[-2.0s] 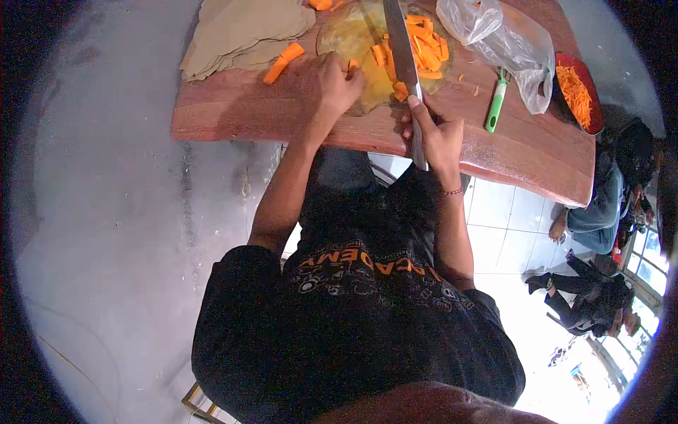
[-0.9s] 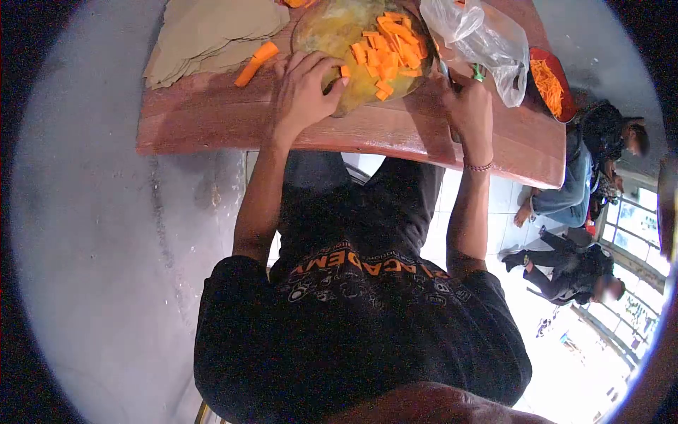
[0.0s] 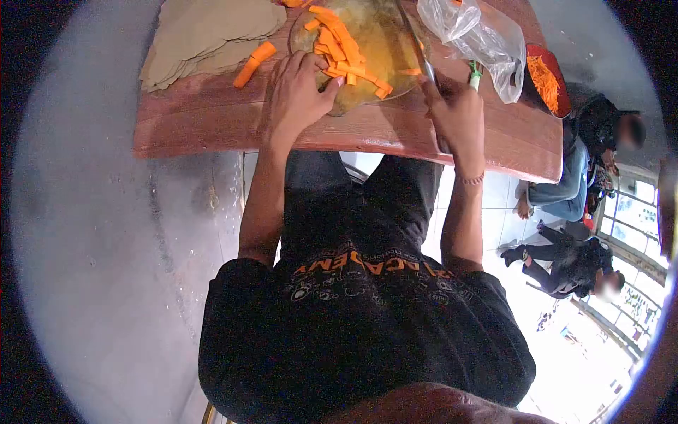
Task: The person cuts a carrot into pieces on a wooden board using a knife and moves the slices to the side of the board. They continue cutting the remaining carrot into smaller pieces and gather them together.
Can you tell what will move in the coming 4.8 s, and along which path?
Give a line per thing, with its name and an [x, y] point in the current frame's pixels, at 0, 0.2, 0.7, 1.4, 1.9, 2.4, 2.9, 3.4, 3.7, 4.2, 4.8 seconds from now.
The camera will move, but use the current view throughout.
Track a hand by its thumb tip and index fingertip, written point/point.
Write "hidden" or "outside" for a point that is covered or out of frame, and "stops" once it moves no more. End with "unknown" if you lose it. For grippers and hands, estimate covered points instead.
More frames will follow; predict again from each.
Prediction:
large kitchen knife: [423, 61] [416, 71] [396, 66] [351, 48] [313, 51] [317, 44] [325, 51] [333, 48] [327, 51] [413, 67] [427, 75]
flat carrot slice: hidden hidden hidden hidden hidden hidden hidden hidden [327, 27] [380, 35] [378, 60]
left hand: [338, 80]/[320, 68] [336, 81]/[320, 68] [320, 75]/[308, 65] [305, 45]/[313, 26] [290, 51]/[319, 34] [285, 35]/[306, 22] [300, 33]/[316, 21] [318, 9]/[329, 5] [322, 24]/[331, 20] [386, 42]/[385, 26] [368, 61]/[379, 50]
right hand: [422, 78]/[427, 85] [417, 94]/[422, 95] [394, 87]/[399, 86] [363, 84]/[368, 65] [336, 84]/[336, 62] [338, 83]/[336, 59] [333, 87]/[333, 66] [346, 89]/[349, 65] [337, 88]/[338, 64] [411, 93]/[418, 77] [428, 98]/[433, 85]

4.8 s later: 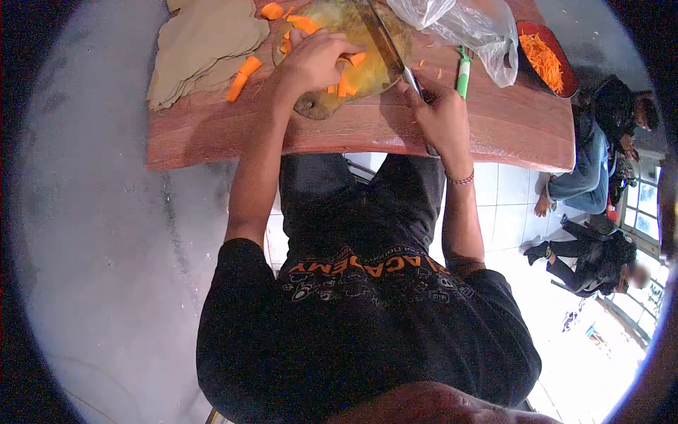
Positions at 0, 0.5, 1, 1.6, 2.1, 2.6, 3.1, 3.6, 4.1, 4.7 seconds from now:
large kitchen knife: [404, 66] [406, 62] [397, 71] [382, 59] [396, 56] [401, 71] [391, 70] [392, 65] [380, 59] [384, 61]
flat carrot slice: [357, 58] [370, 55] [376, 56] [361, 51] [369, 53] stops
left hand: [346, 61]/[356, 49] [371, 62]/[362, 52] [371, 59]/[363, 55] [346, 61]/[353, 44] [319, 46]/[314, 32] [370, 60]/[366, 53] stops
right hand: [407, 90]/[414, 76] [414, 80]/[416, 78] [407, 89]/[409, 86] [392, 75]/[389, 76] [402, 69]/[403, 67] [408, 87]/[414, 78] [397, 86]/[403, 86] [398, 77]/[401, 77] [379, 76]/[386, 75] [389, 74]/[395, 76]

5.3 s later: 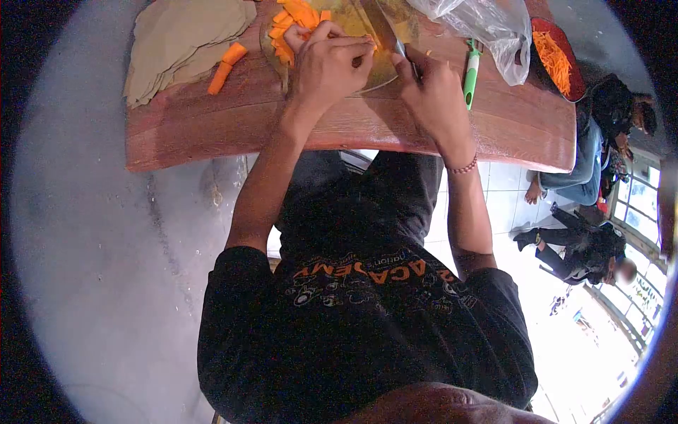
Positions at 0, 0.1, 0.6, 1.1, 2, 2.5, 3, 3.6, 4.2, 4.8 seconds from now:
large kitchen knife: [393, 42] [392, 47] [392, 53] [391, 54] [390, 34] [390, 52] [391, 56] [384, 52] [408, 38] [388, 55]
left hand: [369, 50]/[367, 47] [369, 52]/[367, 49] [370, 54]/[368, 49] [370, 58]/[369, 50] [372, 57]/[369, 52] [371, 58]/[369, 52] [369, 54]/[367, 50] [367, 61]/[367, 52] [373, 59]/[373, 51] [373, 65]/[372, 58]
right hand: [400, 58]/[402, 56] [400, 66]/[401, 63] [399, 71]/[402, 72] [398, 74]/[402, 72] [391, 51]/[400, 54] [392, 70]/[399, 65] [396, 74]/[399, 75] [386, 74]/[393, 75] [408, 52]/[413, 53] [388, 79]/[397, 79]

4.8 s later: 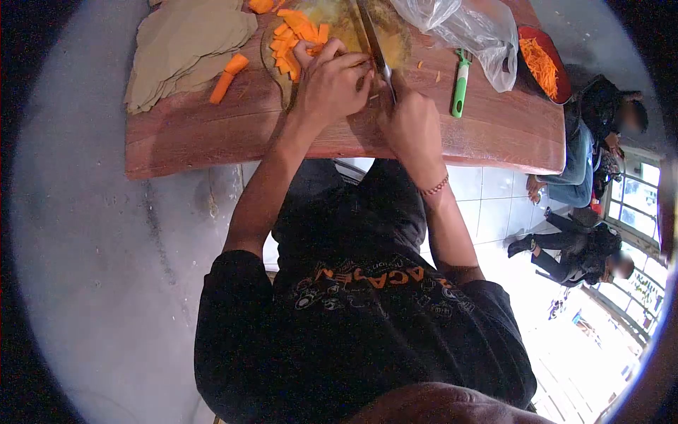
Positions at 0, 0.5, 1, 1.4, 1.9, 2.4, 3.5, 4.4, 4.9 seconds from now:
large kitchen knife: [382, 67] [384, 63] [374, 27] [366, 54] [362, 63] [409, 77] [413, 69] [416, 88] [409, 80]
flat carrot slice: [371, 60] [369, 64] [372, 55] [375, 47] [381, 56] [381, 56] [370, 59] [384, 51] [381, 63]
left hand: [368, 76]/[367, 70] [367, 77]/[365, 69] [364, 86]/[359, 71] [356, 54]/[352, 50] [368, 71]/[373, 54] [347, 53]/[351, 38] [368, 56]/[365, 45] [379, 54]/[371, 46] [380, 67]/[378, 51]
right hand: [382, 89]/[391, 89] [388, 82]/[395, 85] [372, 43]/[384, 43] [388, 101]/[386, 69] [383, 110]/[378, 80] [413, 100]/[413, 92] [415, 88]/[414, 87] [422, 107]/[419, 104] [413, 98]/[413, 100]

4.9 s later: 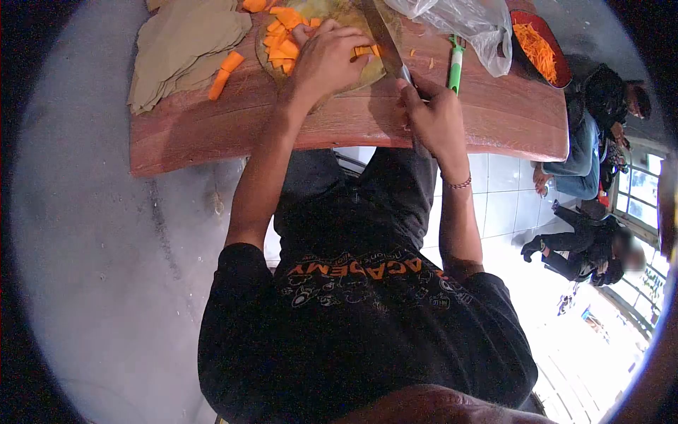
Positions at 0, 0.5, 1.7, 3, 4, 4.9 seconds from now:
large kitchen knife: [398, 67] [394, 65] [385, 40] [382, 55] [377, 57] [401, 53]
left hand: [371, 56]/[368, 41] [369, 57]/[363, 51] [368, 61]/[366, 57] [351, 50]/[348, 40] [340, 37]/[332, 29] [368, 41]/[365, 26]
right hand: [402, 84]/[404, 86] [398, 86]/[405, 79] [387, 55]/[396, 64] [386, 70]/[394, 73] [384, 73]/[388, 74] [400, 67]/[405, 69]

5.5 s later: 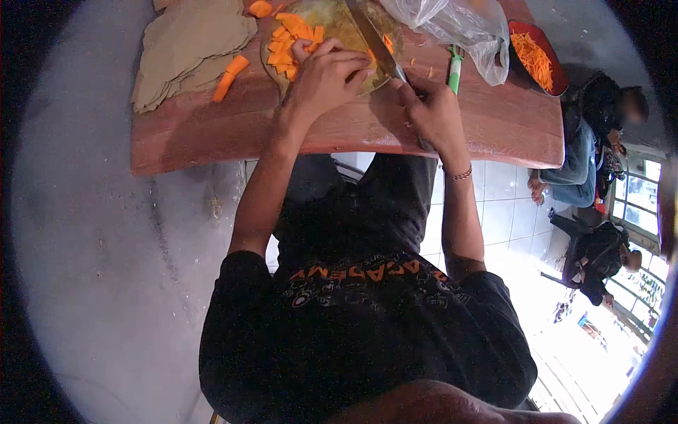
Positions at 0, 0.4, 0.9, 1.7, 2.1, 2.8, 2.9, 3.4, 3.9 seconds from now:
large kitchen knife: [393, 69] [393, 69] [394, 48] [383, 49] [388, 37] [390, 60] [388, 63] [378, 71] [370, 47]
flat carrot slice: [370, 59] [372, 62] [370, 59] [374, 63] [366, 60] [364, 64] stops
left hand: [367, 71]/[365, 62] [371, 76]/[368, 64] [373, 76]/[368, 67] [368, 77]/[365, 69] [366, 70]/[363, 59] [360, 75]/[355, 64] [360, 79]/[356, 69] [360, 81]/[356, 73] [354, 80]/[355, 74]
right hand: [400, 84]/[400, 81] [398, 83]/[402, 76] [398, 63]/[403, 63] [387, 63]/[394, 63] [392, 51]/[396, 54] [397, 75]/[399, 76] [397, 81]/[398, 81] [386, 91]/[387, 87] [371, 63]/[378, 66]

